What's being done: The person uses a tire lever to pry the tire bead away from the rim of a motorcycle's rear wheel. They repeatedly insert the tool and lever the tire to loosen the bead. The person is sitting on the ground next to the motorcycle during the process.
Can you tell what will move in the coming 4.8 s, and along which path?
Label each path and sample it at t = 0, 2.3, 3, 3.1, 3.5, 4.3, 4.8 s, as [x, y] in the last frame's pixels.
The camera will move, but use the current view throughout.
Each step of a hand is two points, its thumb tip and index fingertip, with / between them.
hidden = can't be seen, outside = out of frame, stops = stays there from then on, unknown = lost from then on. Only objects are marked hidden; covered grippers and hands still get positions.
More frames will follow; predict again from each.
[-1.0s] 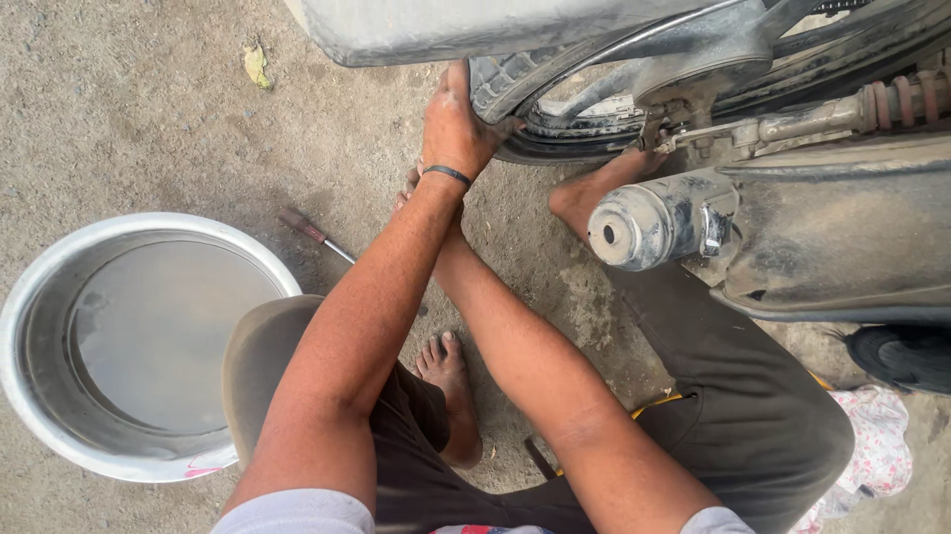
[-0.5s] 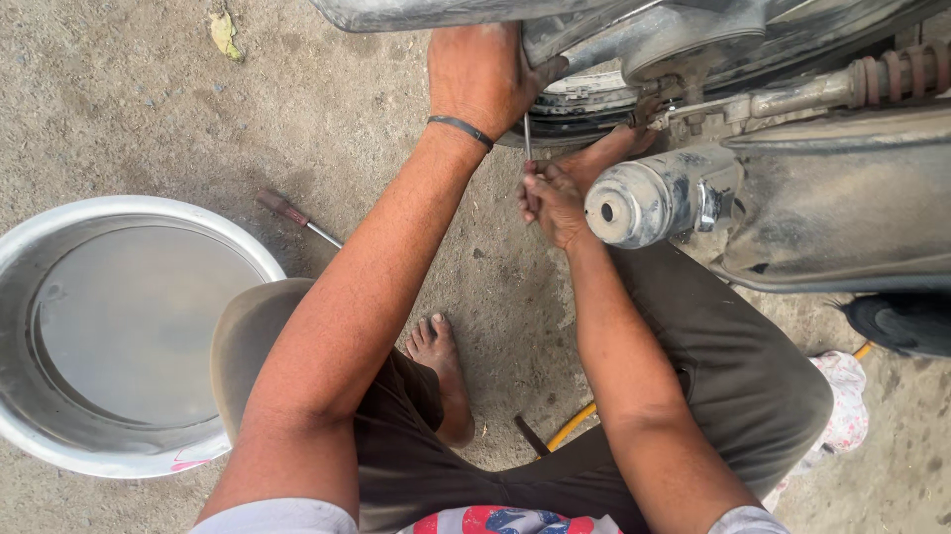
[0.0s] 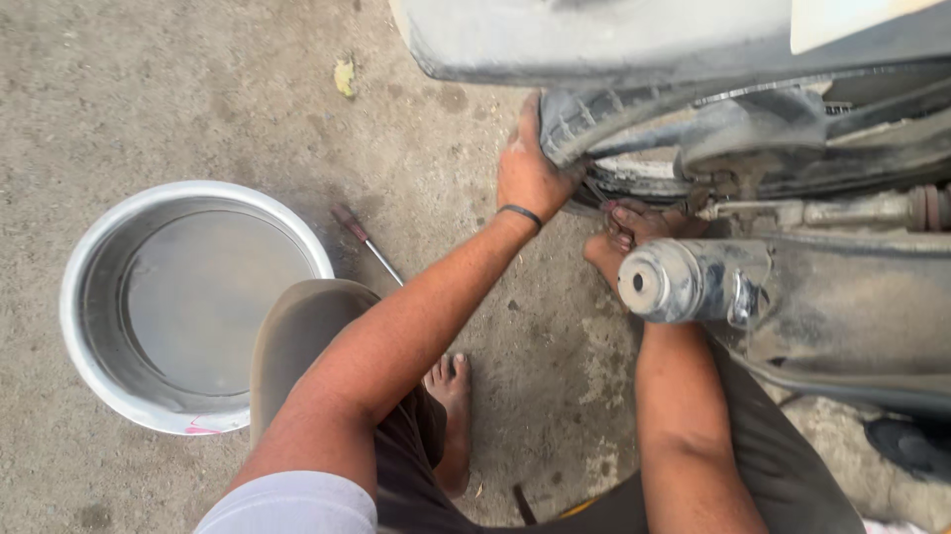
long tire lever with red handle: [386, 266] [386, 266] [549, 344] [541, 337] [631, 358] [710, 259] [603, 372]
short screwdriver with red handle: [600, 199] hidden [492, 299] stops
motorcycle rear wheel with black tire: [706, 136] [693, 153] [768, 140] [786, 138] [773, 140] [738, 147] [689, 127]
left hand: [585, 161]/[529, 88] [664, 133]/[627, 131] unknown
right hand: [620, 213]/[612, 213] [419, 295]/[434, 283] [551, 374]/[546, 362] [553, 366]/[535, 385] [618, 433]/[625, 391] [646, 362]/[688, 341] [588, 448]/[610, 427]

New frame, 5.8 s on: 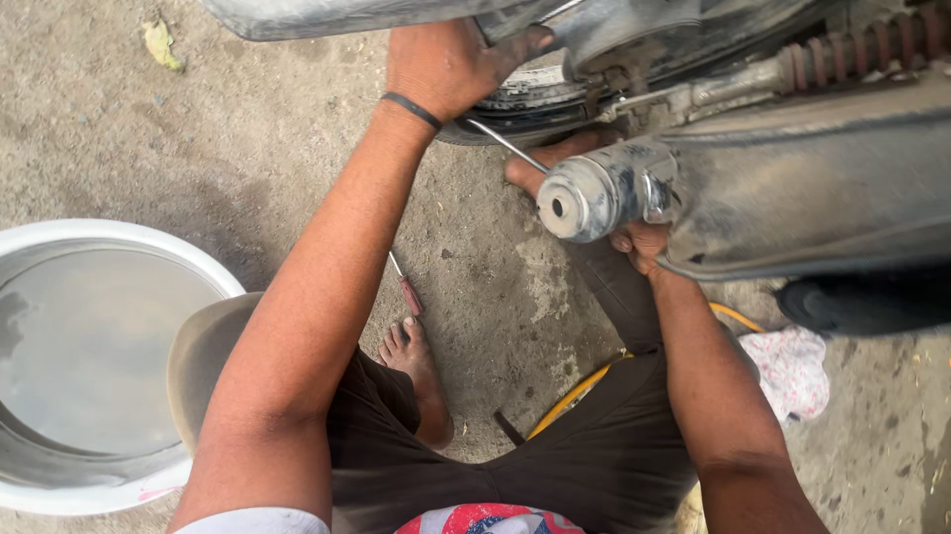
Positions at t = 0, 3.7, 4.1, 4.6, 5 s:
long tire lever with red handle: [532, 162] [505, 174] [525, 136] [530, 138] [528, 146]
motorcycle rear wheel with black tire: [594, 44] [582, 66] [592, 52] [581, 61] [590, 52]
left hand: [547, 44]/[502, 7] [499, 74]/[457, 26] [487, 108]/[423, 35] [486, 104]/[424, 43] [481, 102]/[418, 47]
right hand: [605, 215]/[607, 213] [503, 238]/[510, 247] [540, 169]/[554, 174] [526, 151]/[542, 151] [554, 176]/[567, 180]

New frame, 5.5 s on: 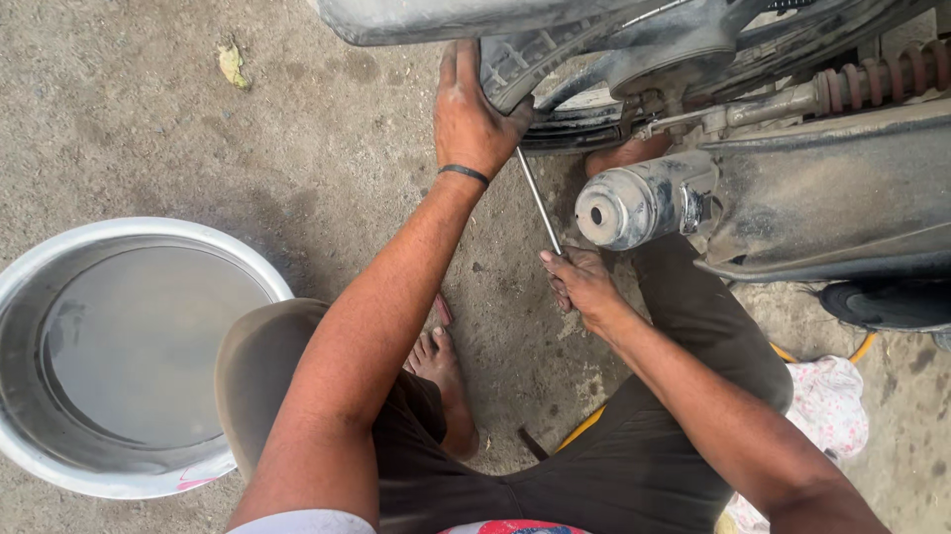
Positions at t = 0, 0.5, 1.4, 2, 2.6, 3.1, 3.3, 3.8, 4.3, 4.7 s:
long tire lever with red handle: [542, 212] [549, 191] [544, 198] [490, 223] [484, 198] [480, 183] [528, 175] [552, 153] [556, 157] [552, 190]
left hand: [524, 103]/[469, 32] [520, 101]/[464, 20] [516, 96]/[466, 17] [516, 93]/[485, 33] [532, 95]/[486, 28] [536, 94]/[492, 26] [533, 95]/[492, 26] [518, 110]/[461, 41] [508, 126]/[438, 64] [505, 113]/[436, 41]
right hand: [545, 255]/[554, 268] [558, 239]/[568, 248] [561, 253]/[563, 270] [469, 264]/[467, 288] [348, 201]/[348, 244] [444, 225]/[455, 234] [539, 221]/[552, 222] [589, 182]/[604, 182] [586, 183]/[600, 188] [574, 239]/[587, 255]

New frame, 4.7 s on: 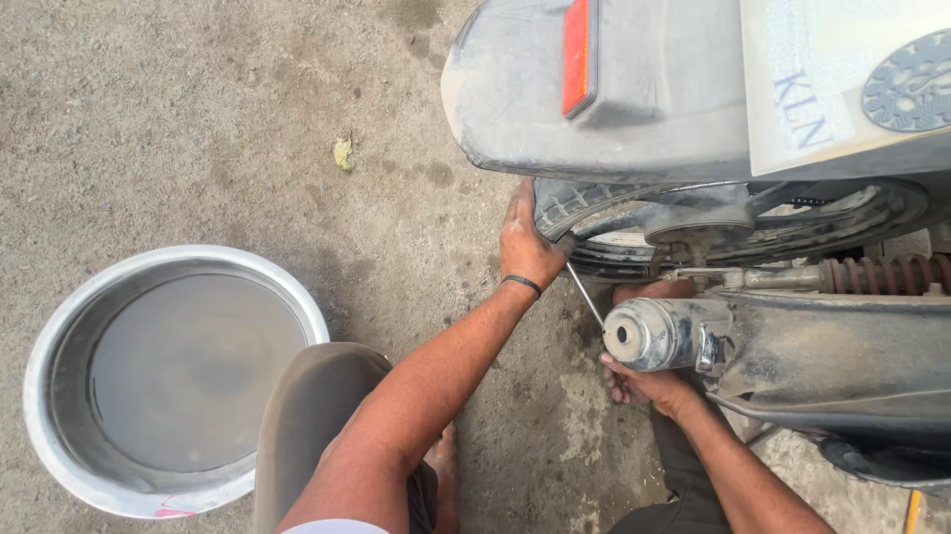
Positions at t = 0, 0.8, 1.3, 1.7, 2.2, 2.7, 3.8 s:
long tire lever with red handle: [593, 307] [515, 314] [500, 297] [503, 265] [492, 273] [492, 264] [644, 382]
motorcycle rear wheel with black tire: [691, 220] [682, 232] [679, 233] [670, 228] [677, 224] [716, 225] [674, 215]
left hand: [567, 238]/[525, 178] [558, 235]/[540, 174] [568, 235]/[544, 187] [564, 225]/[537, 184] [616, 214]/[592, 171] [667, 203]/[652, 158] [595, 206]/[589, 160]
right hand: [607, 354]/[617, 371] [482, 343]/[477, 361] [452, 336]/[442, 345] [409, 300]/[401, 312] [445, 297]/[438, 304] [400, 331]/[399, 338] [647, 484]/[665, 461]

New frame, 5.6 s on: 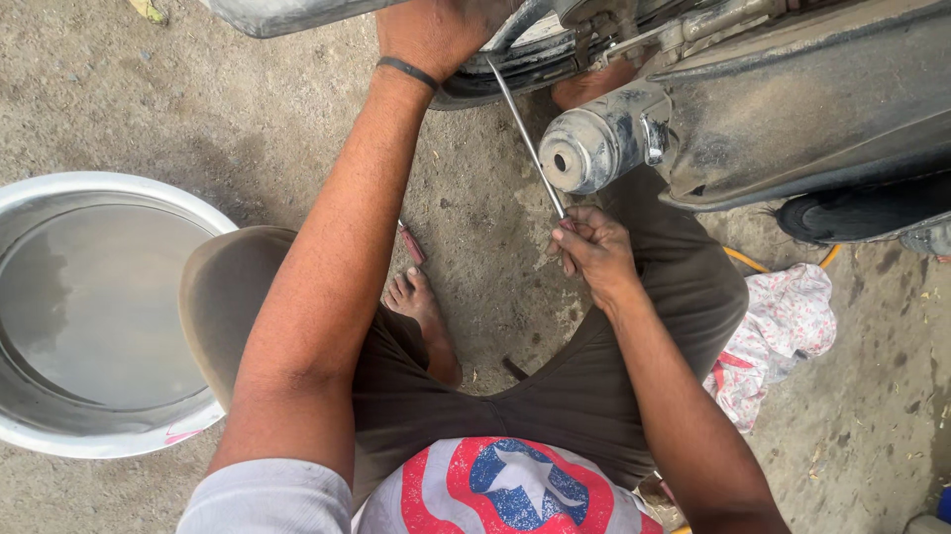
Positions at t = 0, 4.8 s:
long tire lever with red handle: [533, 156] [514, 200]
right hand: [556, 234]/[558, 222] [549, 247]/[560, 254]

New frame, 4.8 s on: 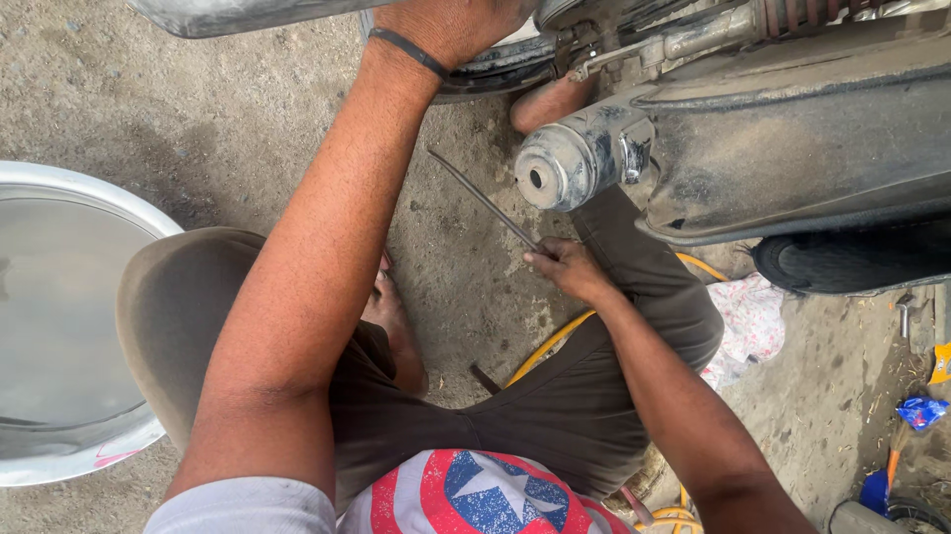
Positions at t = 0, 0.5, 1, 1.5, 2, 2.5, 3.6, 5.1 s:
long tire lever with red handle: [493, 209] [507, 118] [525, 95] [513, 119] [451, 190] [326, 152] [489, 193] [543, 77]
right hand: [528, 259]/[539, 266] [531, 141]/[546, 139] [536, 116]/[550, 115] [549, 129]/[562, 136] [459, 230]/[467, 261] [259, 156]/[268, 187] [496, 269]/[490, 269] [532, 92]/[543, 86]

